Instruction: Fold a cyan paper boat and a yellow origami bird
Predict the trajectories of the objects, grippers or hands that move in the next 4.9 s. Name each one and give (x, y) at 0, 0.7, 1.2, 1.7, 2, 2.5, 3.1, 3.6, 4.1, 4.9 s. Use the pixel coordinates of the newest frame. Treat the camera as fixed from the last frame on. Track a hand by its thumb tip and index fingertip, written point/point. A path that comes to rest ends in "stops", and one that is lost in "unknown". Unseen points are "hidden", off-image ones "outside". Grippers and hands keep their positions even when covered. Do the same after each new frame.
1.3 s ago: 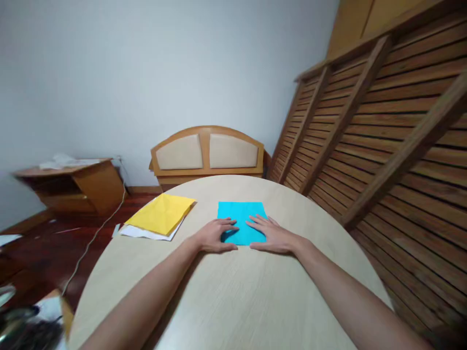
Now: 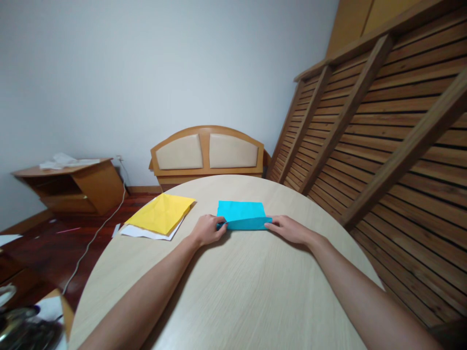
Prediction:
cyan origami paper: (243, 216) (243, 217) (243, 218) (244, 221) (245, 225) (247, 223) (247, 223) (247, 226) (245, 224) (243, 224)
left hand: (227, 226)/(226, 227) (224, 215)/(224, 215) (223, 214)/(222, 213) (222, 219)/(220, 203) (231, 224)/(233, 211) (240, 234)/(239, 219) (240, 233)/(236, 217) (244, 233)/(245, 219) (242, 235)/(239, 220) (233, 230)/(237, 222)
right hand: (264, 225)/(269, 233) (262, 224)/(260, 227) (264, 219)/(271, 228) (264, 218)/(268, 224) (264, 218)/(264, 223) (238, 236)/(236, 222) (237, 235)/(236, 222) (249, 229)/(251, 216) (255, 223)/(251, 214) (252, 235)/(249, 220)

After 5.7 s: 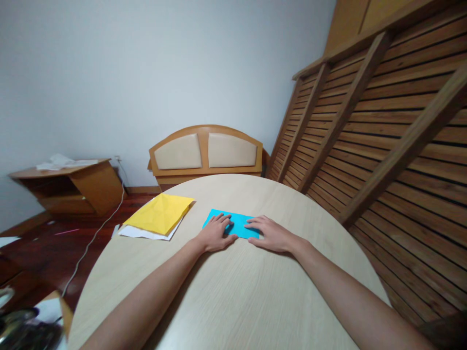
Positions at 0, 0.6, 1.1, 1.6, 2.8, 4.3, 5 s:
cyan origami paper: (237, 225) (238, 225) (238, 225) (236, 221) (236, 220) (243, 235) (243, 236)
left hand: (236, 238)/(234, 225) (238, 240)/(238, 228) (239, 240)/(239, 230) (238, 235)/(238, 230) (232, 228)/(230, 230) (237, 246)/(247, 235) (238, 242)/(246, 232)
right hand: (249, 241)/(244, 228) (250, 245)/(243, 228) (251, 248)/(244, 227) (252, 241)/(244, 231) (253, 223)/(249, 214) (246, 244)/(247, 217) (244, 238)/(246, 219)

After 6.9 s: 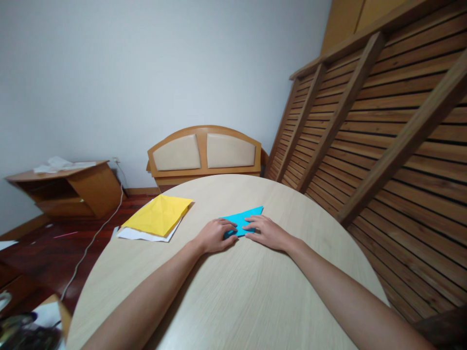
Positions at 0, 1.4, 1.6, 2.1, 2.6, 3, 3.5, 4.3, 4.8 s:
left hand: (237, 239)/(239, 234) (231, 226)/(232, 217) (230, 227)/(231, 218) (230, 225)/(231, 220) (229, 228)/(232, 222) (229, 229)/(234, 228) (235, 231)/(238, 225) (230, 228)/(231, 219) (226, 224)/(229, 223)
right hand: (245, 237)/(243, 230) (249, 231)/(250, 234) (249, 233)/(250, 236) (248, 233)/(250, 237) (249, 235)/(245, 229) (247, 234)/(242, 233) (242, 242)/(241, 243) (238, 246)/(232, 234) (243, 250)/(241, 248)

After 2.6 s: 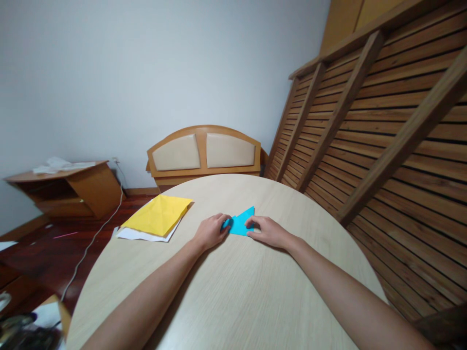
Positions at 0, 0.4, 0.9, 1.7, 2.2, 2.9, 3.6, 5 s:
cyan origami paper: (240, 223) (240, 223) (241, 223) (240, 223) (240, 224) (240, 221) (237, 243) (242, 230)
left hand: (229, 227)/(232, 221) (229, 228)/(234, 227) (234, 230)/(238, 224) (230, 227)/(230, 218) (226, 223)/(229, 222) (231, 227)/(234, 230) (234, 235)/(241, 229) (235, 232)/(232, 228)
right hand: (249, 234)/(245, 228) (246, 233)/(242, 232) (242, 241)/(240, 242) (237, 245)/(232, 234) (242, 249)/(240, 247) (242, 237)/(240, 236) (243, 243)/(238, 221) (246, 235)/(243, 220)

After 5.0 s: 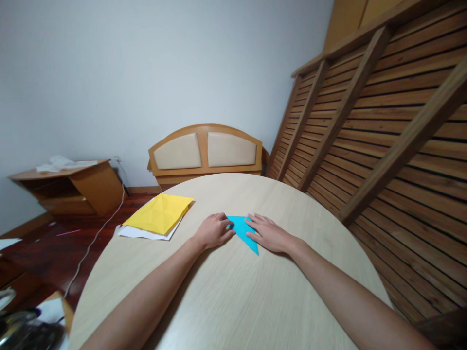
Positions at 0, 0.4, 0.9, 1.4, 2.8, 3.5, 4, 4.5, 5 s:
right hand: (246, 234)/(244, 220) (245, 234)/(243, 221) (246, 234)/(243, 222) (246, 231)/(241, 225) (256, 233)/(251, 228) (252, 230)/(249, 227) (247, 232)/(246, 226) stops

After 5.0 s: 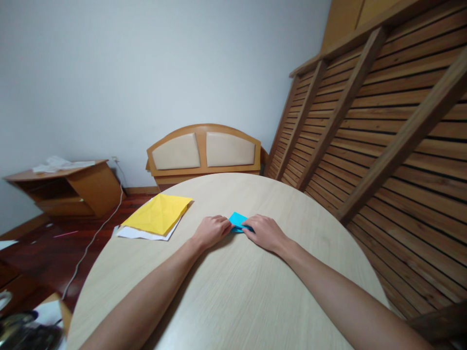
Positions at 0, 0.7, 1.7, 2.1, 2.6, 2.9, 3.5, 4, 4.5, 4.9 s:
cyan origami paper: (238, 223) (235, 228) (233, 226) (236, 224) (238, 220) (236, 223) (241, 218) (242, 226) (243, 218) (242, 214)
left hand: (234, 226)/(227, 231) (225, 218)/(229, 227) (224, 224)/(232, 218) (222, 223)/(230, 221) (223, 222)/(228, 223) (222, 223)/(230, 222) (226, 218)/(232, 220) (231, 218)/(234, 222) (227, 217)/(232, 219) (227, 215)/(231, 220)
right hand: (244, 230)/(242, 229) (244, 226)/(241, 227) (246, 225)/(240, 226) (246, 223)/(242, 223) (248, 219)/(244, 219) (246, 222)/(244, 223) (251, 218)/(245, 216) (251, 217)/(247, 216) stops

